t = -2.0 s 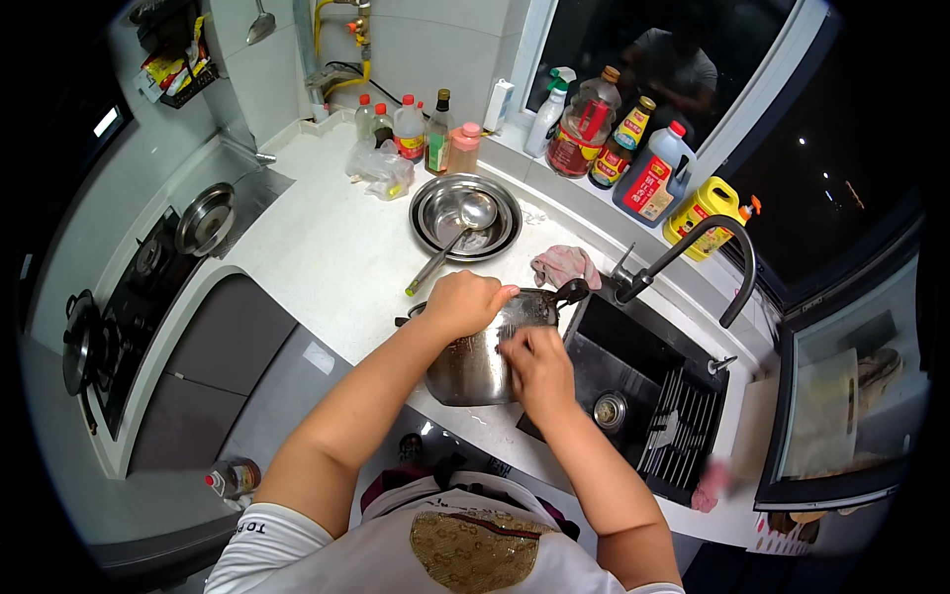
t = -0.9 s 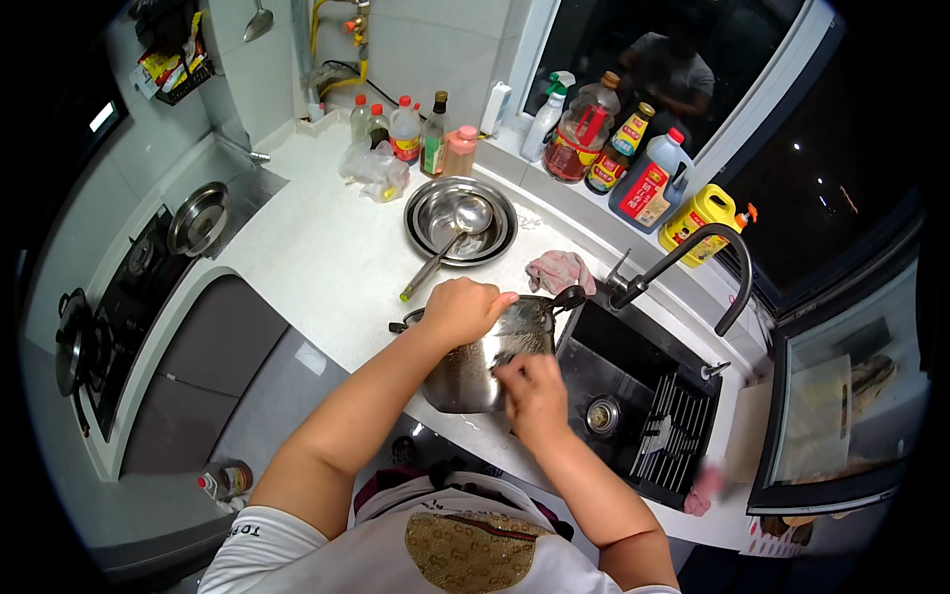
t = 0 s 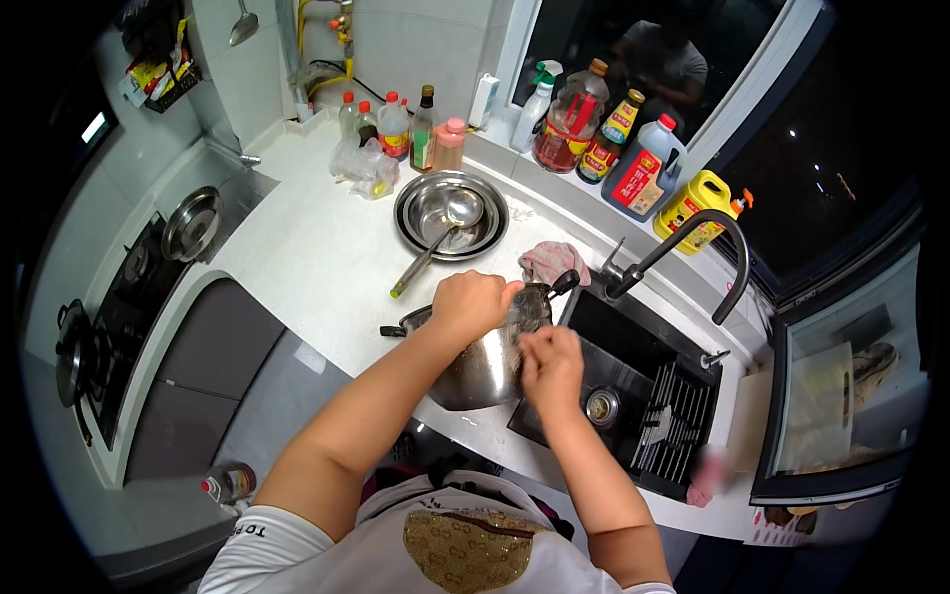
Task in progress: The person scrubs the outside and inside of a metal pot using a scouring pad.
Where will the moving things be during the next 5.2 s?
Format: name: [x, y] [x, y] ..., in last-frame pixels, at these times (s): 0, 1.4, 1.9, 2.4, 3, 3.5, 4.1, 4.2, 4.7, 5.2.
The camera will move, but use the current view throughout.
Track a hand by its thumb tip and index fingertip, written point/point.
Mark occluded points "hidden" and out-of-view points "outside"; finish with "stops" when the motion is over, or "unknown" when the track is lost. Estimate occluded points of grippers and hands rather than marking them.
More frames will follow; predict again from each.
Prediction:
steel pot with black handles: [478, 349] [477, 346] [478, 347] [482, 346] [483, 346] [488, 345] [483, 347] [491, 346] [517, 328] [524, 322]
steel wool scouring pad: [525, 342] [528, 337] [531, 328] [536, 331] [503, 373] [544, 339] [546, 359] [546, 363] [567, 339] hidden
left hand: [520, 286]/[491, 298] [519, 287]/[491, 298] [520, 288]/[490, 299] [518, 288]/[489, 298] [503, 290]/[474, 303] [489, 287]/[456, 301] [481, 283]/[445, 297] [491, 280]/[456, 295] [491, 289]/[476, 264] [484, 301]/[470, 321]
right hand: [522, 346]/[522, 340] [533, 349]/[526, 336] [533, 342]/[528, 331] [542, 346]/[531, 331] [516, 393]/[505, 374] [546, 360]/[544, 341] [529, 395]/[525, 376] [543, 384]/[545, 364] [567, 364]/[566, 340] [513, 378]/[507, 357]

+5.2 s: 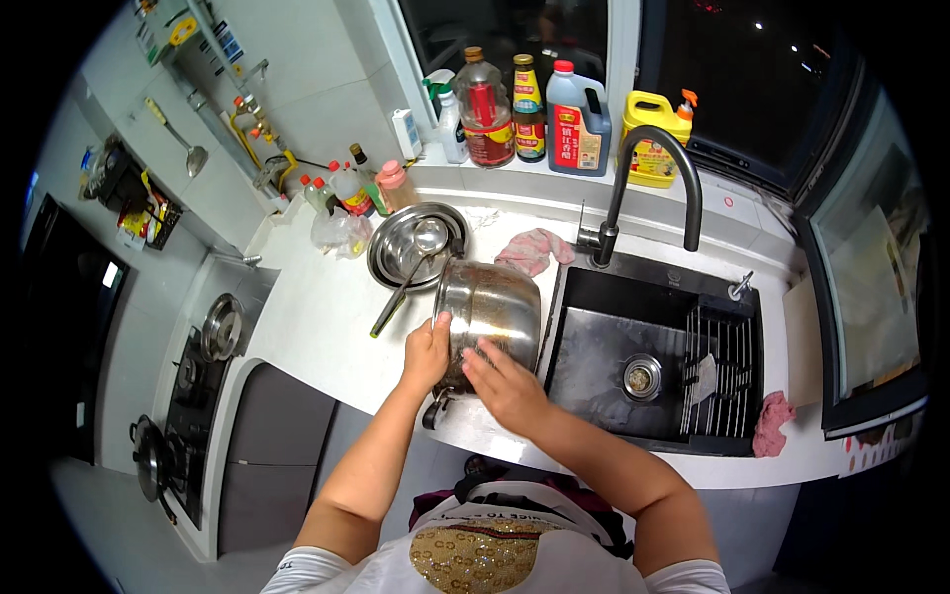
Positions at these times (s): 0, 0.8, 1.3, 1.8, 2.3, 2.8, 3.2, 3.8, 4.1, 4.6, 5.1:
steel pot with black handles: [487, 321] [498, 326] [499, 327] [495, 329] [497, 329] [495, 329] [494, 328] [508, 325] [510, 329] [494, 332] [494, 332]
steel wool scouring pad: hidden hidden hidden [498, 325] [494, 358] [495, 356] [495, 354] [496, 351] [575, 349] [647, 343] [716, 173]
left hand: [444, 313]/[445, 335] [459, 299]/[458, 323] [462, 296]/[459, 321] [452, 304]/[452, 326] [451, 309]/[451, 331] [456, 302]/[452, 325] [458, 293]/[445, 318] [463, 287]/[453, 304] [457, 288]/[449, 281] [448, 218]/[441, 201] [667, 98]/[685, 89]
right hand: [488, 377]/[472, 359] [507, 334]/[496, 314] [517, 304]/[508, 285] [497, 353]/[489, 335] [498, 386]/[487, 369] [511, 345]/[497, 331] [522, 350]/[503, 337] [512, 369]/[494, 359] [582, 354]/[584, 339] [660, 349]/[654, 330] [730, 173]/[720, 164]

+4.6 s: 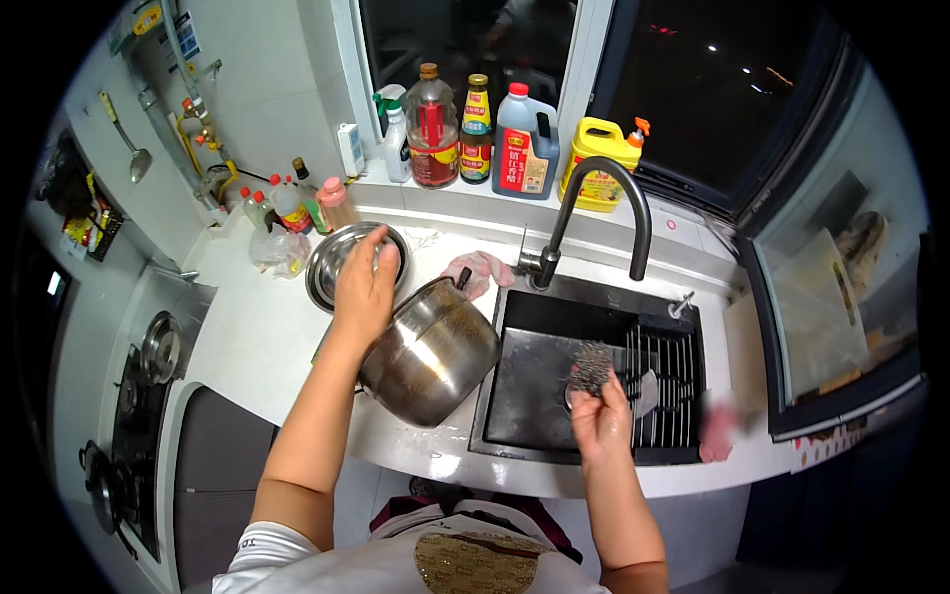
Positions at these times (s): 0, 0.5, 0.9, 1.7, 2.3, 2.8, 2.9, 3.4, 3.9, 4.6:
steel pot with black handles: [427, 353] [427, 353] [427, 353] [427, 353] [427, 353] [427, 353] [427, 353] [427, 353] [460, 341] [453, 343]
steel wool scouring pad: [591, 368] [659, 197] [622, 154] [620, 153] [617, 152] [629, 148] [643, 146] [627, 238] [439, 372] [486, 327]
left hand: [390, 250]/[383, 230] [618, 127]/[637, 118] [610, 140]/[627, 127] [609, 134]/[630, 128] [609, 140]/[621, 135] [617, 137]/[635, 127] [616, 123]/[643, 107] [408, 232]/[403, 205] [415, 323]/[404, 334] [424, 295]/[409, 320]
right hand: [604, 374]/[598, 355] [674, 198]/[664, 189] [632, 152]/[622, 144] [631, 153]/[620, 141] [627, 151]/[615, 140] [638, 152]/[626, 136] [653, 156]/[646, 138] [639, 256]/[634, 222] [452, 397]/[431, 374] [488, 355]/[476, 330]

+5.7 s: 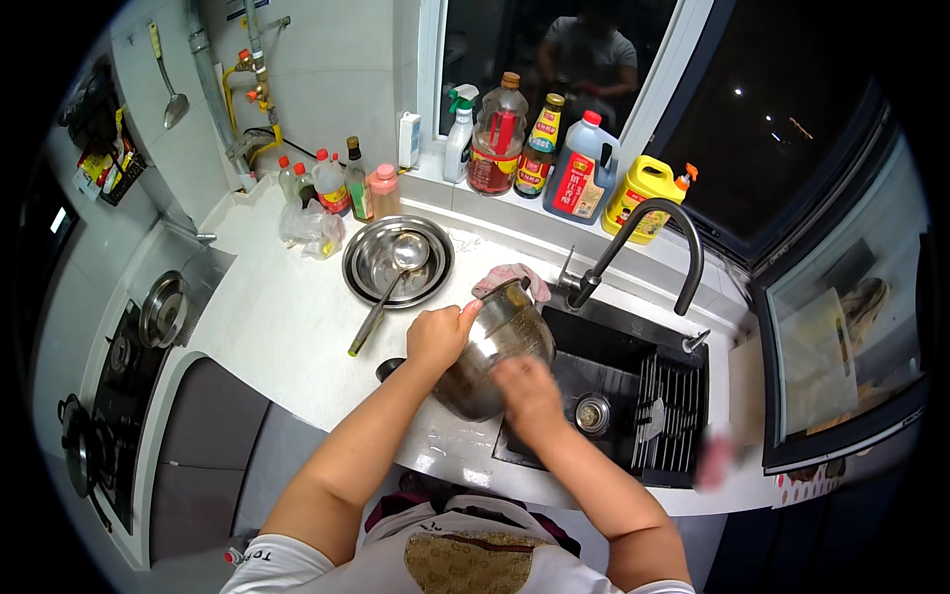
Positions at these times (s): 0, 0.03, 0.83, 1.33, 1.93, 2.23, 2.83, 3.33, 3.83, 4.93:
steel wool scouring pad: [494, 368] [492, 369] [492, 372] [492, 375] [500, 386] [503, 381] [481, 354] [500, 384] [509, 377] [513, 372]
left hand: [478, 304]/[456, 328] [476, 303]/[455, 327] [475, 308]/[455, 332] [474, 309]/[455, 333] [474, 314]/[456, 338] [475, 315]/[455, 340] [462, 325]/[448, 345] [460, 328]/[443, 348] [462, 329]/[445, 348] [469, 323]/[452, 342]
right hand: [511, 384]/[497, 371] [502, 392]/[487, 382] [513, 367]/[502, 350] [502, 401]/[483, 385] [501, 409]/[491, 390] [511, 407]/[499, 389] [492, 387]/[476, 363] [508, 410]/[493, 391] [519, 403]/[502, 381] [516, 400]/[506, 377]

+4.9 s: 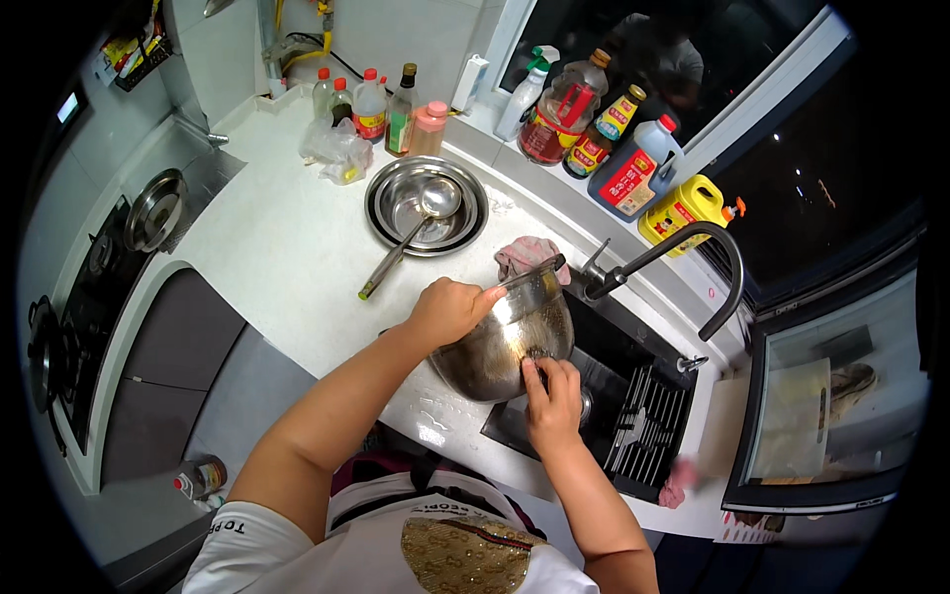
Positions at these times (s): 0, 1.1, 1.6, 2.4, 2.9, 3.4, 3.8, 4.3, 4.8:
steel wool scouring pad: [536, 356] [544, 339] [545, 329] [508, 348] [509, 366] [533, 351] [514, 347] [541, 321] [534, 319]
left hand: [501, 294]/[473, 308] [505, 288]/[480, 306] [501, 289]/[476, 308] [485, 290]/[463, 309] [486, 297]/[460, 315] [487, 300]/[463, 318] [473, 306]/[452, 324] [496, 300]/[473, 302] [487, 300]/[460, 320]
right hand: [531, 386]/[529, 361] [538, 366]/[538, 339] [537, 360]/[540, 337] [501, 372]/[503, 352] [500, 385]/[497, 372] [526, 367]/[528, 354] [518, 366]/[514, 349] [534, 341]/[528, 326] [537, 328]/[531, 319]

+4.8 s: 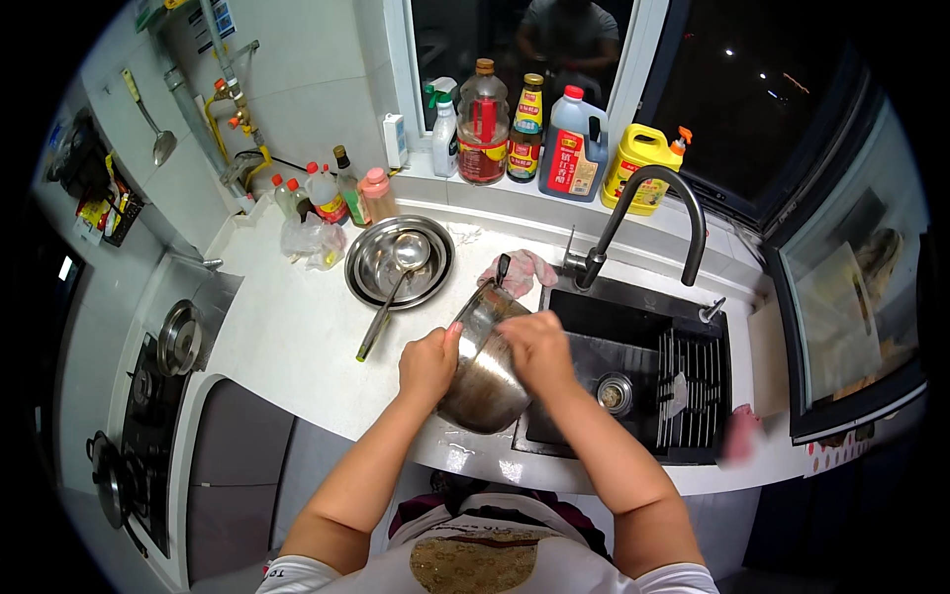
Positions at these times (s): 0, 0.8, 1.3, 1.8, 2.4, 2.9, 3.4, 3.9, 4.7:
steel wool scouring pad: [506, 328] [517, 336] [509, 350] [491, 359] [489, 364] [509, 348] [507, 350] [510, 344] [522, 355]
right hand: [513, 336]/[502, 330] [522, 350]/[513, 341] [519, 368]/[503, 355] [508, 380]/[489, 368] [505, 384]/[489, 384] [519, 360]/[505, 349] [519, 365]/[502, 353] [522, 364]/[506, 351] [533, 370]/[518, 357]

